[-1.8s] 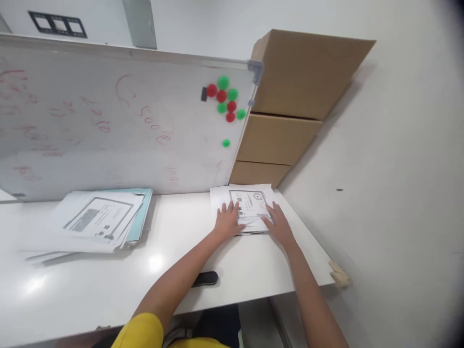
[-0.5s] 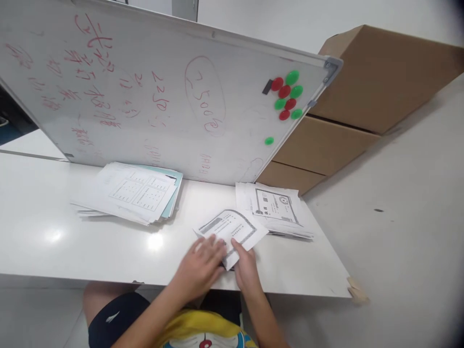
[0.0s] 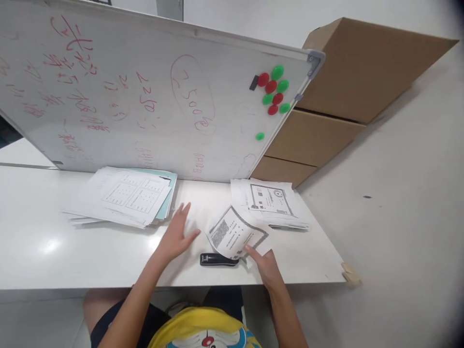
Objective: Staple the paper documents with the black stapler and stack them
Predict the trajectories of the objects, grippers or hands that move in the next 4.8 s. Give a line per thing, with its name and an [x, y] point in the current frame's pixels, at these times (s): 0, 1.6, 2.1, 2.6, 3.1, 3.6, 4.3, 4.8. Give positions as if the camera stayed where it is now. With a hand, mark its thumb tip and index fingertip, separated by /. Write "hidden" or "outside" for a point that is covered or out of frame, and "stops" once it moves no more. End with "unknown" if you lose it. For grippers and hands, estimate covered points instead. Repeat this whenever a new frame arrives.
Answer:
black stapler: [219, 260] [219, 260] [219, 260] [220, 250] [222, 249] [225, 250] [222, 250] [215, 257]
certificate papers with dark border: [236, 234] [231, 220] [238, 228] [274, 269] [280, 266] [261, 267] [295, 252] [271, 200]
left hand: [194, 223]/[186, 200] [155, 196]/[146, 183] [211, 217]/[212, 213] [233, 253]/[233, 244] [234, 254]/[236, 244] [235, 255]/[240, 244] [233, 256]/[237, 245] [151, 213]/[149, 203]
right hand: [247, 242]/[246, 233] [245, 230]/[249, 220] [261, 236]/[258, 232] [297, 271]/[292, 265] [302, 269]/[297, 264] [286, 265]/[278, 259] [320, 248]/[315, 244] [291, 198]/[304, 188]

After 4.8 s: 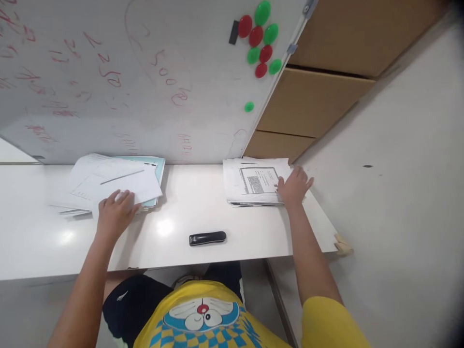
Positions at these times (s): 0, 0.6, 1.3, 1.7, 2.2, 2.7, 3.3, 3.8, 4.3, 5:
white sheet with long thin stripe: [125, 188] [175, 212] [221, 214] [231, 218] hidden hidden hidden hidden hidden hidden
paper printed with tables: [84, 182] [84, 182] [84, 182] [96, 192] [212, 197] [208, 195] [207, 207] [256, 212] [254, 248] [253, 248]
left hand: [136, 203]/[133, 194] [149, 224]/[166, 220] [129, 202]/[119, 191] [131, 199]/[132, 196] [229, 232]/[232, 211] [182, 195]/[171, 174] [184, 206]/[182, 201] [199, 221]/[197, 207] [217, 240]/[214, 234] [217, 242]/[216, 234]
right hand: [281, 177]/[296, 165] [209, 211]/[205, 207] [237, 223]/[241, 206] [244, 221]/[246, 211] [224, 212]/[223, 197] [235, 203]/[232, 194] [231, 211]/[234, 202] [274, 218]/[277, 210] [275, 243]/[271, 236] [274, 245]/[269, 236]

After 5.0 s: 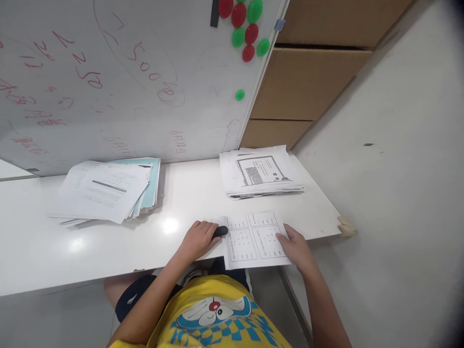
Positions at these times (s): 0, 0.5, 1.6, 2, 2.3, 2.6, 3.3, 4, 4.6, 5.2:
black stapler: [215, 232] [214, 231] [215, 232] [216, 232] [218, 230] [209, 233] [197, 249] stops
paper printed with tables: [256, 240] [264, 238] [262, 236] [253, 244] [251, 243] [250, 242] [268, 174] [259, 176] stops
white sheet with short dark stripe: [105, 190] [105, 190] [105, 190] [105, 190] [105, 190] [105, 190] [105, 190] [134, 198] [206, 218] hidden
paper with round seal: hidden hidden hidden hidden hidden hidden hidden [90, 196] [100, 197] [205, 213]
left hand: [219, 237]/[218, 229] [219, 237]/[216, 229] [218, 237]/[219, 227] [219, 236]/[220, 226] [218, 235]/[226, 226] [215, 238]/[228, 227] [185, 232]/[192, 217] [147, 216]/[154, 206] [124, 223]/[121, 211] [222, 240]/[226, 225]
right hand: [277, 234]/[272, 226] [284, 233]/[280, 225] [280, 234]/[278, 225] [272, 234]/[266, 225] [268, 236]/[264, 227] [268, 235]/[263, 227] [293, 173]/[288, 169] [202, 199]/[199, 197] [220, 214]/[220, 206] [229, 213]/[215, 207]

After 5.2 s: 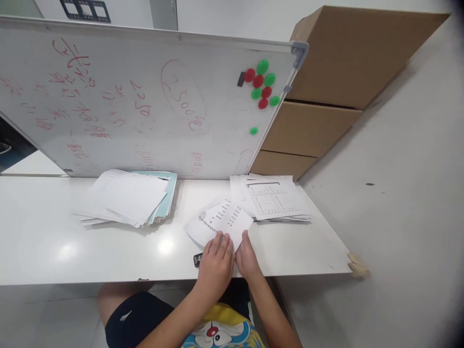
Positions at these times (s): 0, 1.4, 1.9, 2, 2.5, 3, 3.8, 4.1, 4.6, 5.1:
black stapler: [201, 260] [218, 250] [220, 252] [221, 251] [221, 251] [214, 256] stops
paper with round seal: [221, 223] [263, 258] [257, 265] [256, 264] [259, 265] [277, 204] [278, 189] stops
mostly blank white papers: [132, 195] [132, 195] [132, 195] [132, 195] [132, 195] [130, 193] [166, 222] [204, 223] [223, 222] [220, 238]
left hand: [232, 255]/[237, 241] [221, 255]/[227, 241] [223, 257]/[229, 245] [223, 257]/[231, 247] [222, 256]/[231, 244] [146, 219]/[143, 205] [147, 237]/[153, 233] [179, 237]/[180, 230] [194, 233]/[197, 227] [188, 246]/[191, 229]
right hand: [240, 229]/[227, 223] [276, 258]/[273, 251] [271, 264]/[267, 257] [270, 264]/[265, 256] [273, 264]/[268, 256] [296, 211]/[295, 207] [226, 226]/[220, 215] [228, 227]/[227, 219] [241, 231]/[243, 221] [247, 235]/[247, 228]

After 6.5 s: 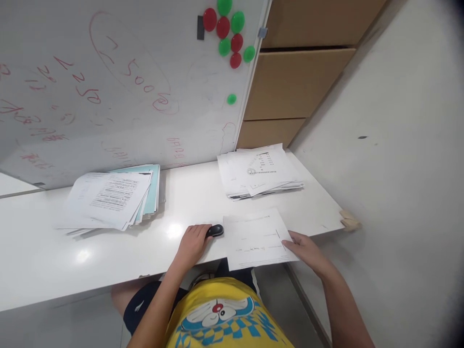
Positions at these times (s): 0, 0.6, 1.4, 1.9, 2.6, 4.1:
black stapler: [210, 232] [213, 231] [206, 241] stops
mostly blank white papers: [259, 238] [249, 239] [294, 185] [261, 172] stops
papers with dense text: [110, 197] [110, 197] [110, 197] [113, 206] [142, 217] [204, 219]
left hand: [211, 236]/[213, 227] [213, 237]/[223, 223] [171, 234]/[164, 217] [116, 237]/[128, 222] [152, 233]/[162, 226] [171, 237]/[178, 213]
right hand: [280, 241]/[274, 234] [271, 235]/[262, 229] [317, 192]/[314, 187] [274, 169]/[284, 155] [163, 215]/[162, 209] [222, 206]/[222, 202]

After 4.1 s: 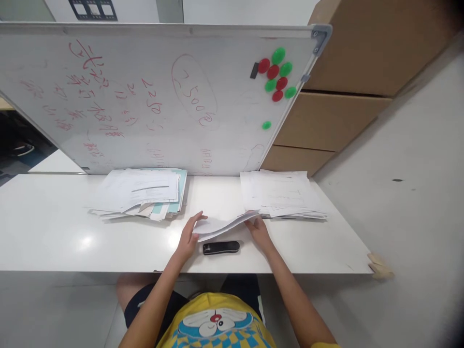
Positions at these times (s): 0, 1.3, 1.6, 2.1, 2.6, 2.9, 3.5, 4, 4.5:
black stapler: [221, 247] [227, 244] [227, 243] [228, 242] [229, 242] [229, 243] [231, 248] [224, 254] [224, 254]
papers with dense text: [225, 226] [273, 252] [273, 254] [270, 253] [267, 252] [266, 252] [274, 251] [278, 193] [275, 196]
white sheet with dark line: [146, 188] [146, 188] [146, 188] [146, 188] [146, 188] [146, 188] [146, 188] [147, 188] [180, 211]
left hand: [197, 234]/[202, 214] [228, 247]/[235, 237] [229, 247]/[234, 236] [229, 246]/[237, 236] [229, 246]/[238, 237] [228, 246]/[239, 237] [229, 253]/[239, 241] [164, 206]/[160, 194] [184, 226]/[191, 224]
right hand: [244, 217]/[243, 213] [297, 259]/[289, 252] [297, 257]/[288, 251] [291, 255]/[281, 249] [289, 254]/[277, 247] [287, 254]/[276, 245] [296, 242]/[289, 234] [291, 191]/[305, 182] [198, 210]/[194, 208]

